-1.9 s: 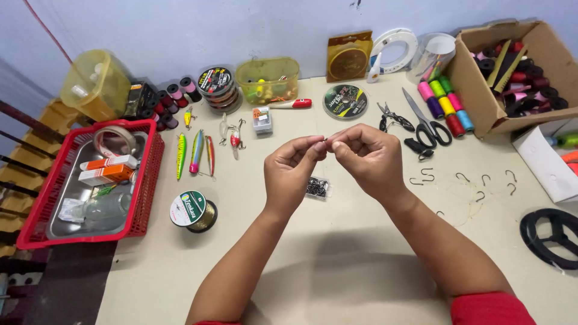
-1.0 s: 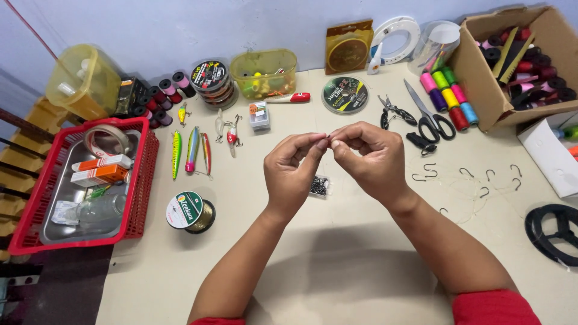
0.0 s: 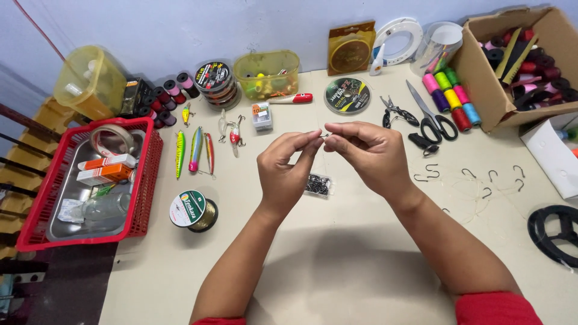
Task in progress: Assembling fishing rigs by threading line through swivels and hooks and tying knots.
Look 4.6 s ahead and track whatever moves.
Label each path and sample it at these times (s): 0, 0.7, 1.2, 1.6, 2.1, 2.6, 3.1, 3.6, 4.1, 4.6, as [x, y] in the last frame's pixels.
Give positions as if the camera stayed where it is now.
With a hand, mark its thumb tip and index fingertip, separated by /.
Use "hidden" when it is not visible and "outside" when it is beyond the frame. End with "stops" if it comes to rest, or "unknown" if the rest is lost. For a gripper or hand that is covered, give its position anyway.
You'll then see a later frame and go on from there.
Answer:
black fishing hook: [325, 136] [329, 138] [357, 151] [372, 155] [413, 138] [465, 112] [505, 84] [377, 111] hidden hidden
fishing line spool with green and white label: [193, 211] [202, 217] [196, 209] [185, 212] [180, 216] [181, 221] [182, 221] [156, 227] stops
left hand: [319, 139]/[320, 130] [202, 229]/[215, 205] [199, 220]/[199, 186] [190, 210]/[185, 182] [181, 209]/[177, 185] [186, 221]/[190, 197] [183, 216]/[184, 197] [259, 146]/[266, 142] [357, 108]/[359, 102] [347, 111]/[351, 107]
right hand: [329, 139]/[328, 129] [341, 130]/[337, 130] [369, 144]/[367, 143] [384, 147]/[379, 147] [424, 132]/[421, 132] [480, 97]/[475, 94] [521, 78]/[520, 76] [391, 102]/[391, 99] [371, 107]/[367, 104] [362, 109]/[358, 107]

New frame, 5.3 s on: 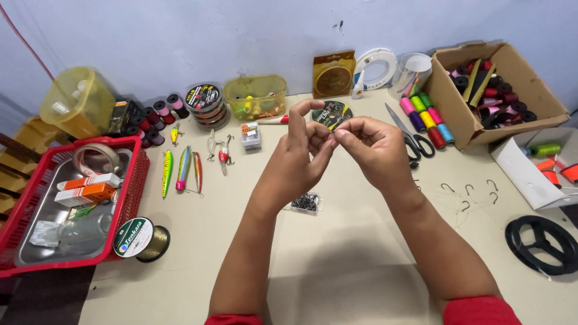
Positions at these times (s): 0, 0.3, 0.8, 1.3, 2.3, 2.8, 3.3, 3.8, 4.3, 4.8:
black fishing hook: hidden [348, 126] [348, 124] [357, 127] [342, 126] [348, 122] [355, 123] [358, 125] [366, 119] [364, 123]
left hand: [331, 143]/[320, 105] [342, 131]/[344, 127] [338, 125]/[339, 120] [349, 130]/[350, 126] [329, 123]/[333, 120] [326, 124]/[336, 123] [329, 125]/[340, 123] [337, 130]/[342, 124] [325, 126]/[330, 123] [329, 129]/[332, 110]
right hand: [335, 130]/[334, 130] [356, 118]/[353, 118] [363, 117]/[360, 116] [355, 122]/[359, 122] [351, 128]/[349, 126] [356, 126]/[357, 123] [364, 123]/[363, 120] [367, 121]/[366, 121] [377, 117]/[376, 117] [375, 120]/[372, 117]

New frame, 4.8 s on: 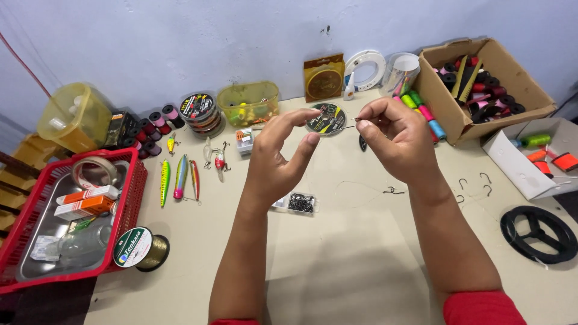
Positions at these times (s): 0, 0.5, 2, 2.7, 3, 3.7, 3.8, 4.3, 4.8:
black fishing hook: [352, 125] [341, 130] [332, 133] stops
thin clear fishing line: hidden [333, 133] [329, 134] [327, 137] [324, 138] [322, 139] [323, 139] [318, 137] [327, 138]
left hand: [316, 131]/[318, 113] [328, 135]/[332, 134] [323, 135]/[326, 134] [318, 135]/[324, 141] [316, 136]/[320, 141] [316, 138]/[320, 144] [318, 138]/[320, 147] [308, 136]/[312, 143] [321, 141]/[324, 141]
right hand: [362, 121]/[359, 118] [349, 128]/[350, 124] [335, 131]/[338, 130] stops

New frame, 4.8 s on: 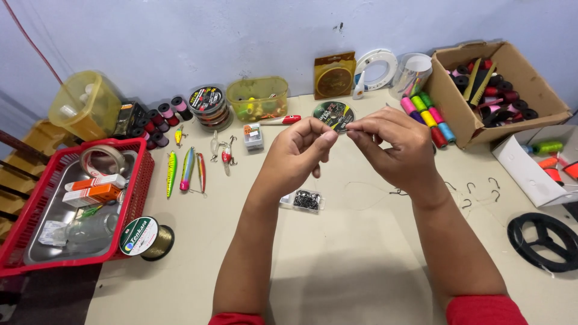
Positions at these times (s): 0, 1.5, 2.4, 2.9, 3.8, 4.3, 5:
black fishing hook: [343, 131] [354, 121] [338, 139] [349, 143] [334, 137] [329, 140] hidden
thin clear fishing line: [339, 133] [340, 126] [333, 145] [346, 145] [325, 140] [327, 142] [344, 147]
left hand: [332, 136]/[335, 136] [324, 132]/[324, 129] [311, 144]/[292, 95] [342, 144]/[346, 146] [318, 143]/[320, 140] [325, 142]/[327, 138] [324, 152]/[327, 152]
right hand: [351, 126]/[351, 129] [362, 116]/[362, 120] [349, 133]/[346, 133] [353, 139]/[355, 142] [348, 146]/[337, 144] [339, 135]/[334, 137] [409, 121]/[404, 123]

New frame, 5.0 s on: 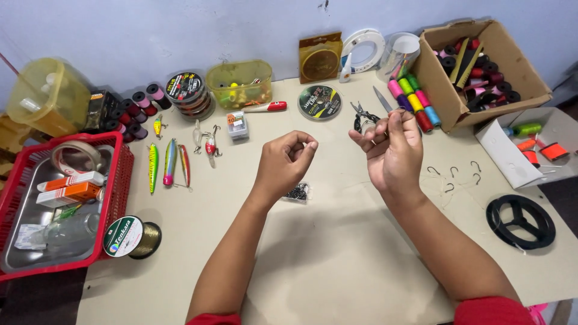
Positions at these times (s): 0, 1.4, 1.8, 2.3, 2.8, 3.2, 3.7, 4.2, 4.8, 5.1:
black fishing hook: hidden [344, 123] [329, 143] [311, 167] hidden hidden hidden hidden hidden hidden
thin clear fishing line: [332, 141] [331, 124] [329, 122] [309, 142] [309, 126] [348, 133] [345, 141] [337, 136] [350, 136] [354, 139]
left hand: [312, 147]/[315, 146] [314, 128]/[319, 127] [310, 130]/[315, 129] [303, 128]/[309, 127] [282, 121]/[288, 121] [292, 138]/[293, 120] [339, 143]/[344, 143] [331, 132]/[334, 130] [342, 132]/[347, 130] [348, 144]/[346, 127]
right hand: [398, 113]/[393, 115] [343, 125]/[344, 130] [343, 116]/[343, 120] [318, 159]/[303, 155] [340, 138]/[333, 135] [362, 131]/[356, 130] [354, 140]/[349, 139] [363, 153]/[343, 126] [357, 138]/[352, 101] [358, 135]/[361, 93]

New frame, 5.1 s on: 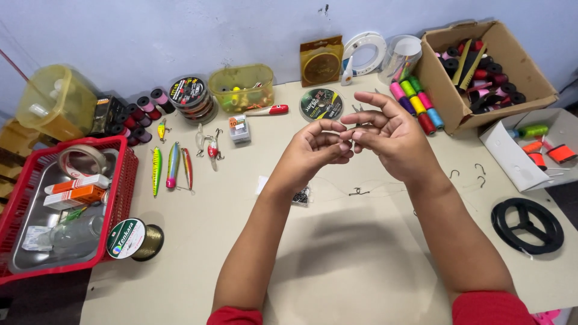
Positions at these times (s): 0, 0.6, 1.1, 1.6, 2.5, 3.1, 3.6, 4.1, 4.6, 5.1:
black fishing hook: hidden [347, 134] [347, 140] [368, 123] hidden hidden hidden hidden [324, 156] hidden
thin clear fishing line: [352, 141] [342, 140] [342, 143] [338, 125] [326, 139] [332, 129] [331, 136] [333, 135] [323, 140] [341, 143]
left hand: [346, 146]/[344, 129] [344, 155]/[322, 99] [333, 142]/[336, 149] [303, 130]/[305, 128] [325, 138]/[327, 136] [310, 133]/[312, 128] [328, 135]/[331, 132] [331, 135]/[333, 133] [319, 135]/[320, 132] [333, 155]/[339, 152]
right hand: [356, 137]/[358, 96] [353, 136]/[353, 131] [356, 136]/[352, 139] [381, 121]/[373, 125] [331, 141]/[320, 139] [354, 128]/[352, 125] [335, 133]/[333, 135] [338, 133]/[336, 134] [329, 149]/[325, 146] [362, 111]/[360, 109]

